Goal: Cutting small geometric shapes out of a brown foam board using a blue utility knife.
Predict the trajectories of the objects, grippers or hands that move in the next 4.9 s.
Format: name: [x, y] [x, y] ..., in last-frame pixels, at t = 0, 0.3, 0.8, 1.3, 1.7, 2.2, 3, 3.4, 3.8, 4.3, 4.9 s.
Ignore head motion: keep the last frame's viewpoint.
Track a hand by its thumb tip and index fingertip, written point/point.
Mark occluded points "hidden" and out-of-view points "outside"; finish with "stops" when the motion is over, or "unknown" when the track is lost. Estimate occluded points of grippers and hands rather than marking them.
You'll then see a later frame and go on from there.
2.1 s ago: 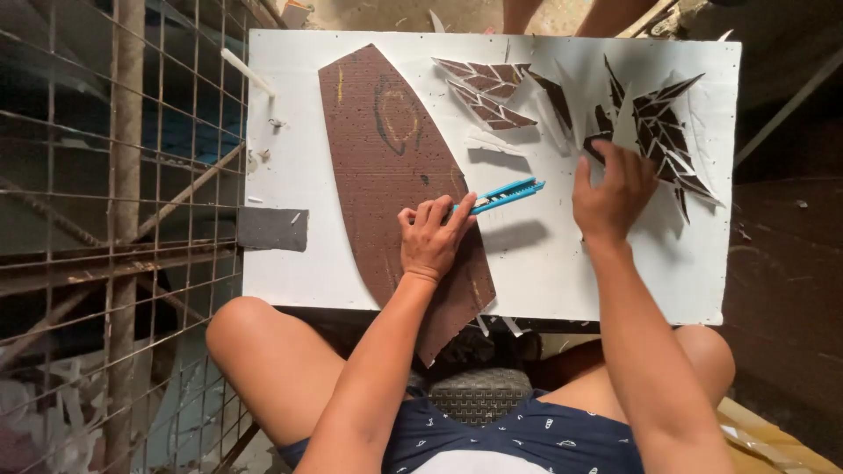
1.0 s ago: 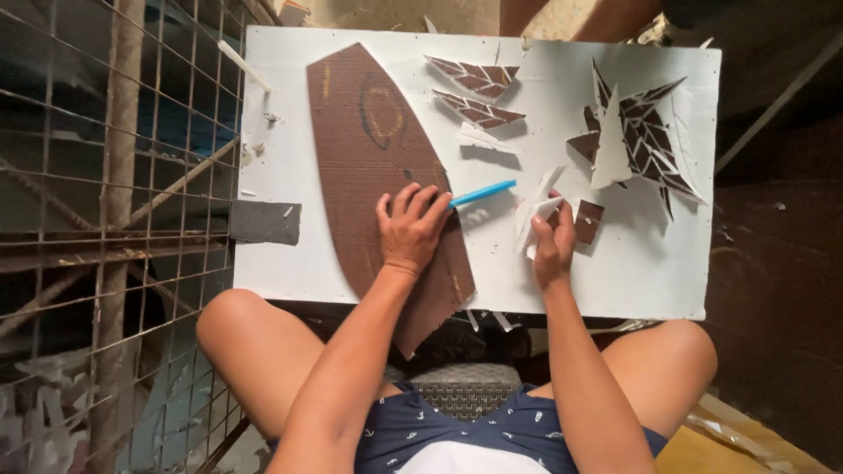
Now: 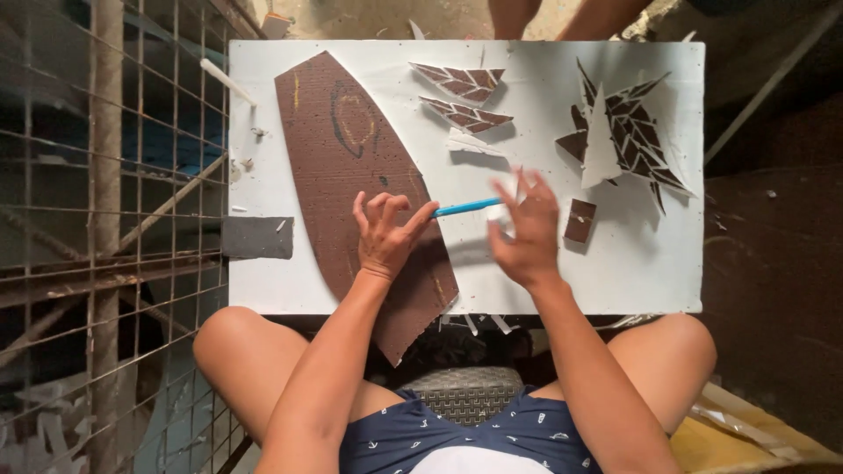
blue utility knife: [468, 207] [484, 195] [513, 216] [553, 214] [541, 216] [512, 208] [510, 195] [507, 211] [485, 227] [491, 203] [490, 200]
triangular brown and white foam piece: [503, 215] [504, 215] [505, 213] [493, 196] [498, 216] [466, 205] [464, 208] [455, 197] [457, 200] [472, 211] [464, 207]
left hand: [429, 218]/[435, 204] [421, 210]/[413, 181] [434, 213]/[418, 187] [506, 234]/[491, 208] [507, 245]/[486, 215] [456, 225]/[459, 199] [466, 229]/[455, 195] [448, 213]/[444, 192] [454, 215]/[447, 202] [463, 224]/[460, 209] [459, 222]/[456, 198]
right hand: [493, 218]/[491, 184] [501, 203]/[495, 195] [501, 231]/[518, 221] [531, 231]/[529, 235] [516, 234]/[517, 241] [490, 224]/[491, 230] [485, 208]/[488, 217] [498, 221]/[498, 204] [484, 247]/[487, 213] [488, 218]/[491, 190] [490, 214]/[493, 189]

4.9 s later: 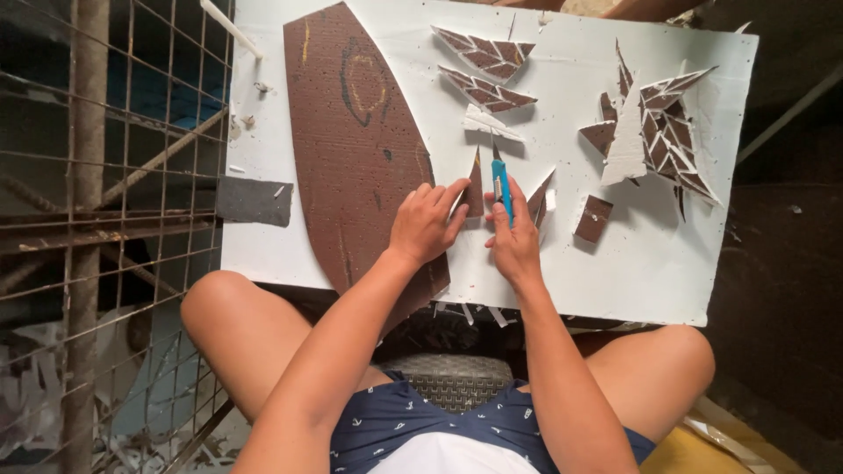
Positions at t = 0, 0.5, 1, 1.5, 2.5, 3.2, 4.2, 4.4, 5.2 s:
blue utility knife: [502, 188] [502, 199] [491, 191] [515, 238] [499, 172] [480, 219] [475, 212] [478, 218] [497, 230]
left hand: [466, 207]/[466, 181] [465, 206]/[466, 180] [466, 205]/[468, 181] [465, 204]/[464, 174] [460, 200]/[453, 193] [461, 200]/[452, 194] [463, 203]/[454, 197] [461, 202]/[454, 198] [456, 201]/[447, 198]
right hand: [500, 203]/[506, 176] [505, 215]/[509, 188] [495, 211]/[496, 184] [520, 257]/[517, 229] [490, 191]/[500, 179] [487, 246]/[486, 203] [488, 243]/[482, 198] [490, 251]/[483, 208] [504, 259]/[505, 212]

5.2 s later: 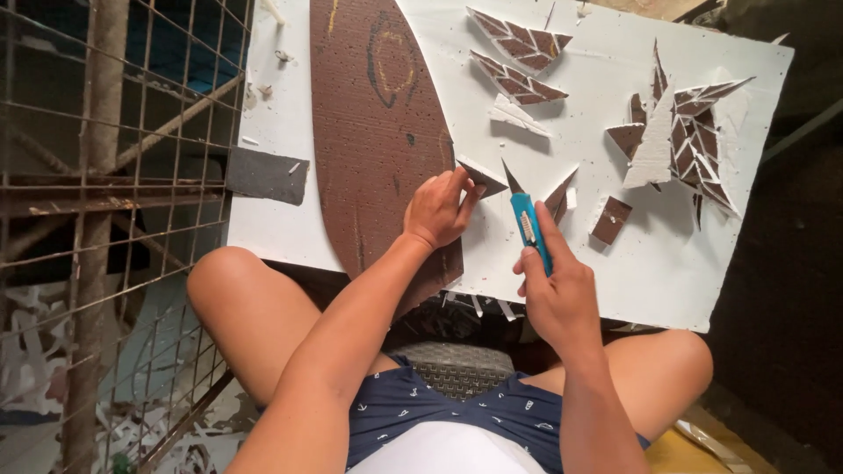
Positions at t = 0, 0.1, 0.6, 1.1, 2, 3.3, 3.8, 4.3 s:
blue utility knife: [527, 225] [520, 224] [506, 224] [508, 220] [535, 176] [529, 183] [514, 225] [513, 223]
right hand: [533, 256]/[536, 207] [523, 249]/[527, 207] [512, 248]/[512, 206] [513, 244]/[512, 203] [515, 194]/[542, 161] [507, 193]/[537, 169] [513, 254]/[518, 206] [516, 255]/[515, 205]

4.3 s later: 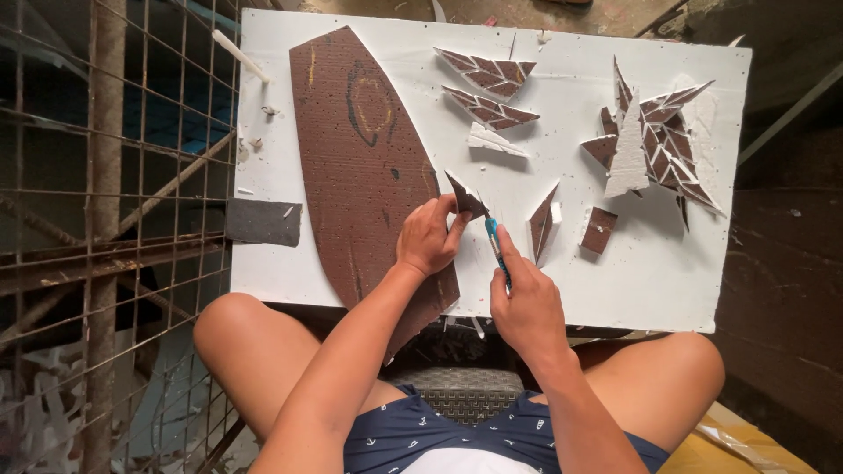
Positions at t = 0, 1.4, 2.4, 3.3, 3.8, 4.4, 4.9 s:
blue utility knife: [497, 246] [492, 236] [485, 240] [499, 256] [498, 254] [541, 276] [544, 289]
triangular brown and white foam piece: [465, 199] [469, 200] [462, 206] [456, 199] [463, 202] [457, 196] [484, 185]
right hand: [504, 276]/[497, 229] [498, 264]/[492, 220] [493, 280]/[487, 234] [507, 281]/[503, 241] [505, 274]/[501, 235] [535, 296]/[545, 253] [533, 306]/[523, 289]

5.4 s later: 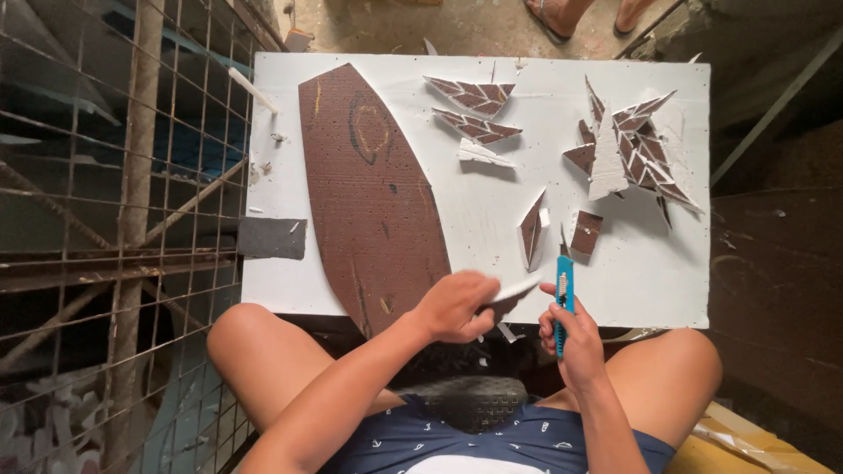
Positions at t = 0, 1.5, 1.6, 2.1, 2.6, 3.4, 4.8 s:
blue utility knife: [564, 290] [504, 253] [478, 250] [523, 232] [496, 249] [493, 255] [497, 271]
triangular brown and white foam piece: [511, 294] [467, 212] [465, 212] [466, 212] [467, 210] [467, 216] [470, 231]
left hand: [488, 312]/[481, 302] [453, 225]/[450, 215] [453, 225]/[450, 215] [449, 226]/[452, 209] [451, 220]/[453, 204] [453, 228]/[455, 213] [460, 241]/[458, 227]
right hand: [553, 303]/[539, 285] [493, 260]/[476, 261] [470, 263]/[461, 265] [517, 250]/[514, 238] [492, 259]/[494, 239] [492, 265]/[493, 246] [497, 285]/[497, 265]

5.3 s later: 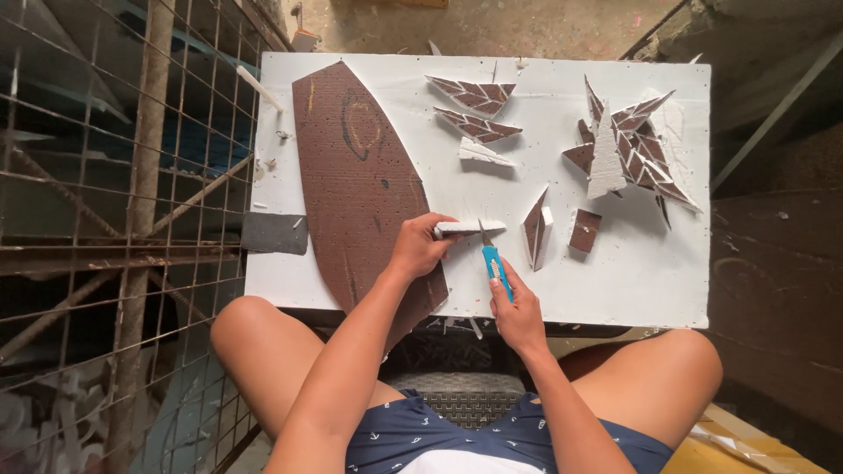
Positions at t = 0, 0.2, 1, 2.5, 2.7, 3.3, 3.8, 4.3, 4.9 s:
blue utility knife: [497, 269] [496, 267] [490, 262] [497, 268] [535, 265] [480, 265] [475, 265] [476, 265] [470, 260]
right hand: [496, 283]/[497, 265] [496, 280]/[494, 263] [490, 274]/[487, 258] [501, 292]/[501, 253] [536, 278]/[541, 255] [480, 280]/[484, 252] [475, 279]/[479, 253] [475, 279]/[478, 253] [471, 275]/[472, 249]

